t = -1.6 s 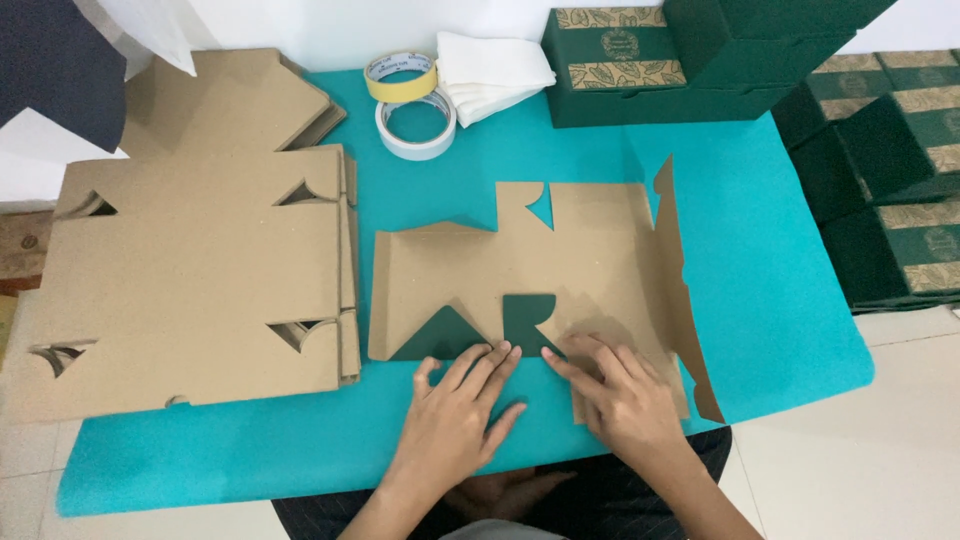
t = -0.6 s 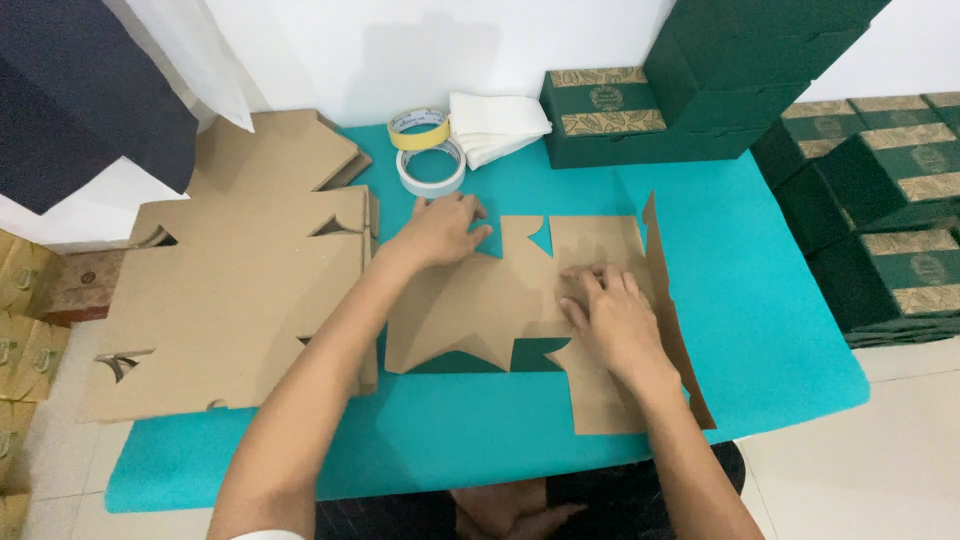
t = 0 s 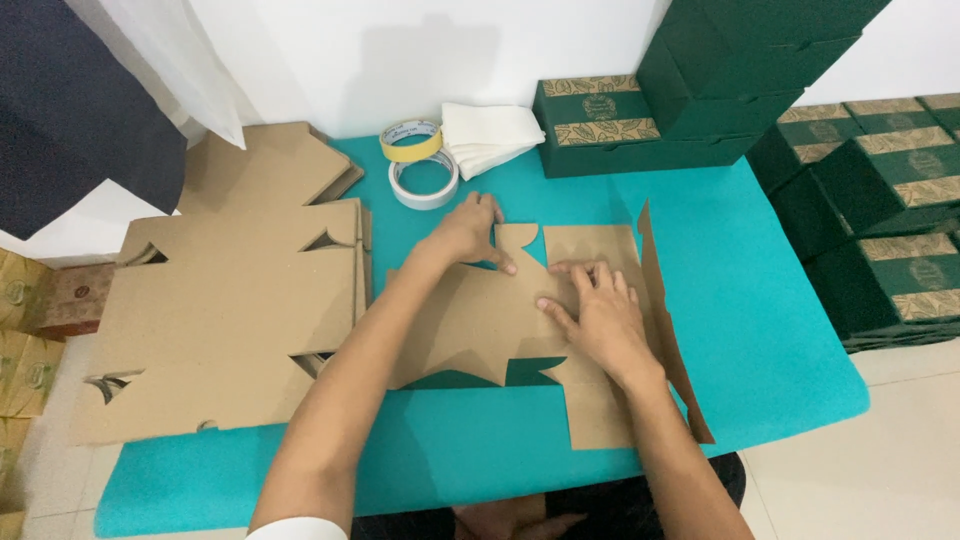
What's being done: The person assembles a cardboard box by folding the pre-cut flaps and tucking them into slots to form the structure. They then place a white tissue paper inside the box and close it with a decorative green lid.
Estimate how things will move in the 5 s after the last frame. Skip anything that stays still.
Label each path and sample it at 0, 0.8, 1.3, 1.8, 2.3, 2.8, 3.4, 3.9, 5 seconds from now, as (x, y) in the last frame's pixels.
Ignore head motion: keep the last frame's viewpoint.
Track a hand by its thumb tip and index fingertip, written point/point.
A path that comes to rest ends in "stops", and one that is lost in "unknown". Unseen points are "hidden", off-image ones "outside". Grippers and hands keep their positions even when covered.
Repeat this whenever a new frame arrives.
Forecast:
left hand: (509, 271)/(496, 224) (489, 286)/(503, 271) (494, 295)/(510, 282) (484, 293)/(506, 279) (605, 484)/(597, 374) (600, 450)/(588, 387) (606, 417)/(612, 379) (632, 444)/(606, 366) (670, 426)/(672, 379)
right hand: (544, 301)/(558, 270) (544, 298)/(541, 264) (571, 295)/(538, 283) (571, 308)/(545, 280) (674, 361)/(645, 325) (640, 464)/(661, 349) (653, 368)/(680, 372) (618, 370)/(670, 312) (731, 434)/(727, 392)

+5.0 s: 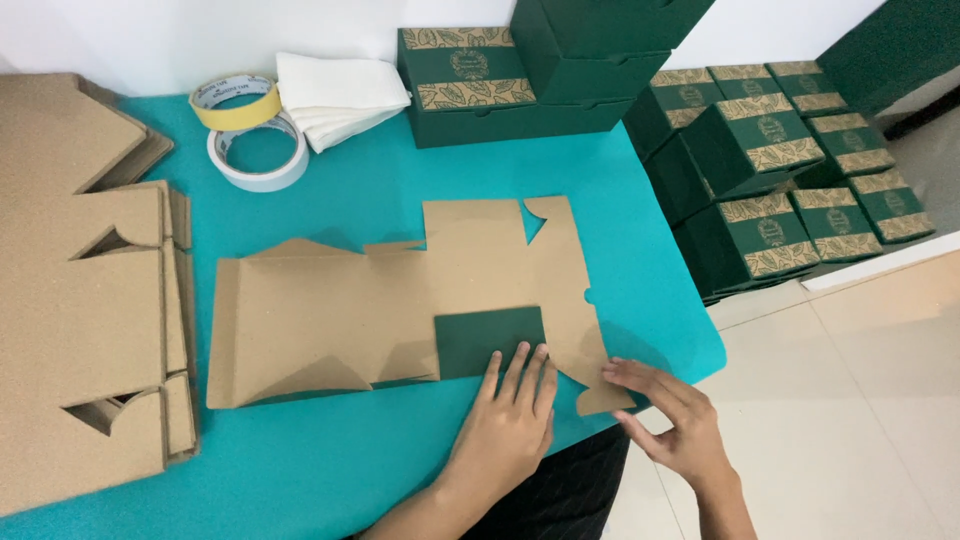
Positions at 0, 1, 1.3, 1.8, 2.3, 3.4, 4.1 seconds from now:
right hand: (609, 417)/(605, 375) (592, 366)/(599, 337) (581, 348)/(605, 310) (586, 345)/(631, 294) (592, 258)/(596, 227) (569, 286)/(546, 245) (609, 261)/(561, 240)

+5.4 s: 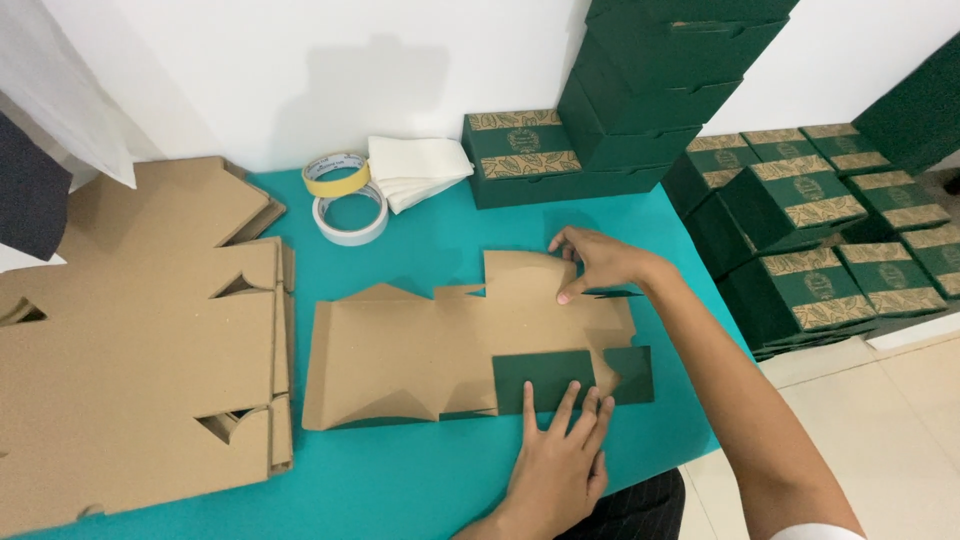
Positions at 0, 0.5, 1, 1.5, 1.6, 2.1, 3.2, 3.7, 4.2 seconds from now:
green and brown cardboard box: (480, 348) (481, 345) (479, 348) (481, 347) (481, 349) (483, 346) (483, 354) (481, 349) (437, 332)
left hand: (607, 453)/(611, 399) (609, 454)/(614, 401) (611, 451)/(614, 401) (609, 451)/(615, 404) (609, 451)/(614, 403) (609, 452)/(614, 403) (589, 480)/(595, 435) (349, 419)/(334, 419) (412, 424)/(383, 368)
right hand: (558, 301)/(548, 253) (548, 291)/(536, 256) (517, 345)/(505, 298) (532, 344)/(532, 304) (545, 335)/(542, 303) (547, 332)/(545, 298) (537, 349)/(546, 298) (625, 392)/(655, 358) (598, 379)/(614, 357)

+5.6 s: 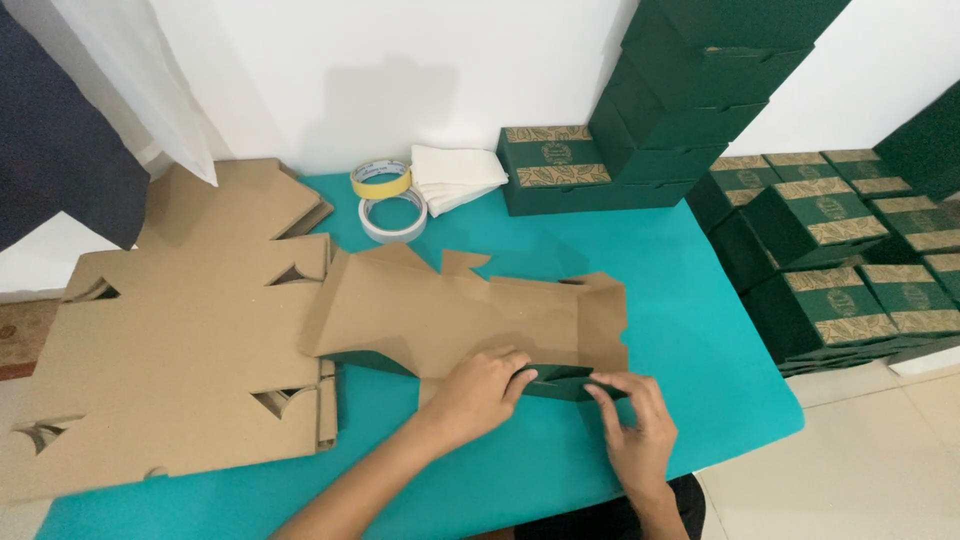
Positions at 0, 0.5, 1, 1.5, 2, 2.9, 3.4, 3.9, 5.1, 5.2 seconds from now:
green and brown cardboard box: (480, 322) (474, 320) (477, 319) (478, 330) (490, 325) (494, 327) (498, 328) (513, 324) (545, 321) (545, 325)
left hand: (534, 372)/(527, 377) (538, 367)/(525, 380) (545, 370)/(539, 375) (428, 411)/(432, 382) (492, 405)/(483, 404) (491, 396)/(485, 394) (510, 406)/(499, 398) (501, 402)/(500, 403) (526, 422)/(536, 386) (528, 422)/(534, 385)
right hand: (593, 389)/(596, 377) (587, 382)/(574, 364) (570, 385)/(563, 366) (576, 389)/(564, 367) (563, 396)/(555, 380) (547, 404)/(544, 397) (551, 402)/(543, 394) (553, 414)/(545, 401) (553, 403)/(544, 379) (593, 378)/(579, 351)

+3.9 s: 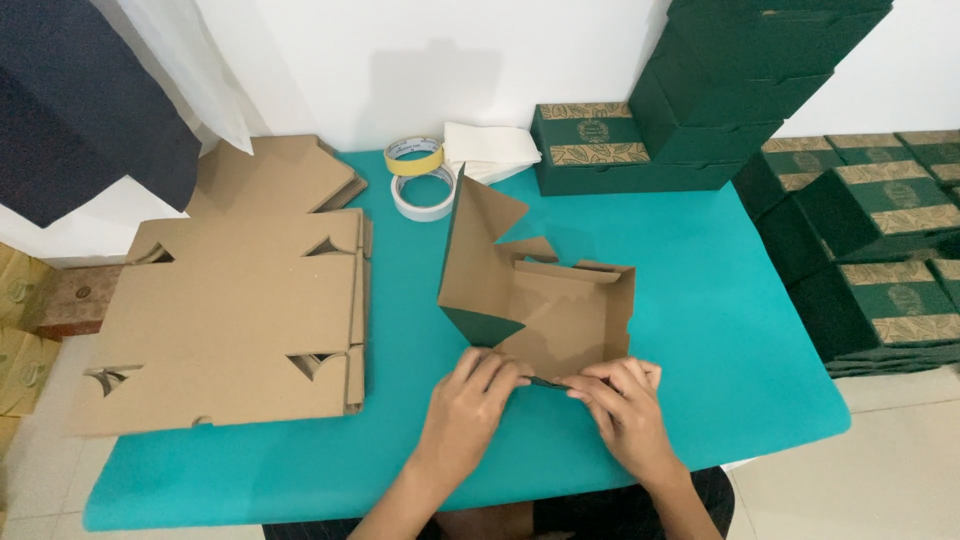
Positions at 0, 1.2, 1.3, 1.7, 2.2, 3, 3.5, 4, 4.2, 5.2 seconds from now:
green and brown cardboard box: (537, 303) (569, 301) (569, 305) (561, 301) (568, 294) (559, 292) (574, 291) (580, 285) (574, 287) (547, 286)
left hand: (521, 379)/(520, 379) (545, 400)/(557, 365) (547, 400)/(555, 364) (537, 387)/(522, 344) (538, 403)/(526, 370) (531, 388)/(514, 381) (483, 386)/(517, 328) (530, 358)/(520, 359) stops
right hand: (573, 394)/(565, 381) (574, 383)/(566, 359) (616, 360)/(603, 333) (642, 333)/(626, 309) (542, 420)/(550, 384) (577, 379)/(577, 351) (593, 368)/(601, 360) (604, 355)/(614, 354) (588, 358)/(598, 357) (563, 370)/(577, 371)

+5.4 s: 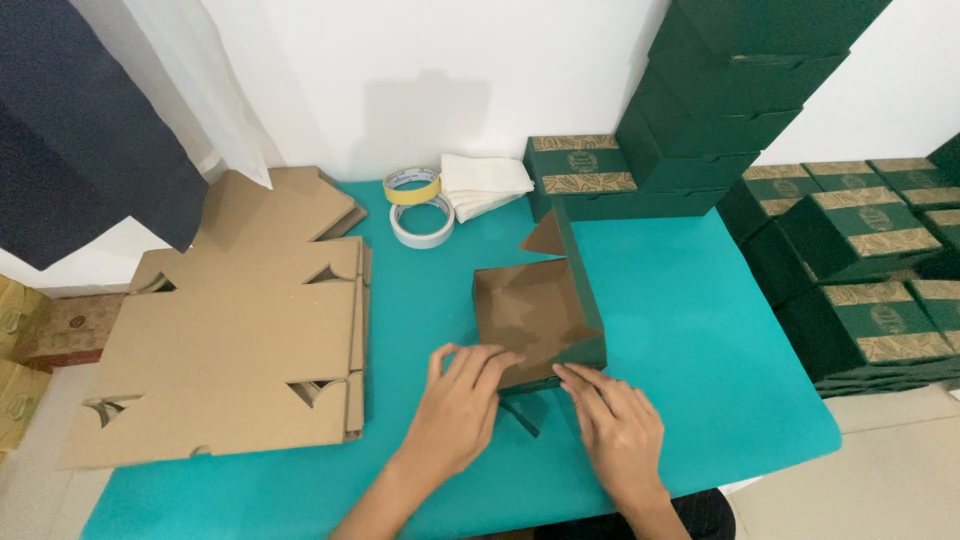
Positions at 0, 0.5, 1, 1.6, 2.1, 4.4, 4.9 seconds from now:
green and brown cardboard box: (543, 312) (536, 315) (530, 318) (529, 317) (531, 314) (503, 345) (503, 345)
left hand: (493, 386)/(517, 365) (522, 400)/(509, 398) (504, 384)/(500, 386) (514, 398)/(518, 376) (532, 403)/(539, 375) unknown
right hand: (565, 388)/(558, 366) (564, 388)/(555, 376) (559, 389)/(552, 385) (555, 402)/(543, 386) (558, 404)/(547, 393) (477, 181)/(478, 171) (485, 180)/(487, 175)

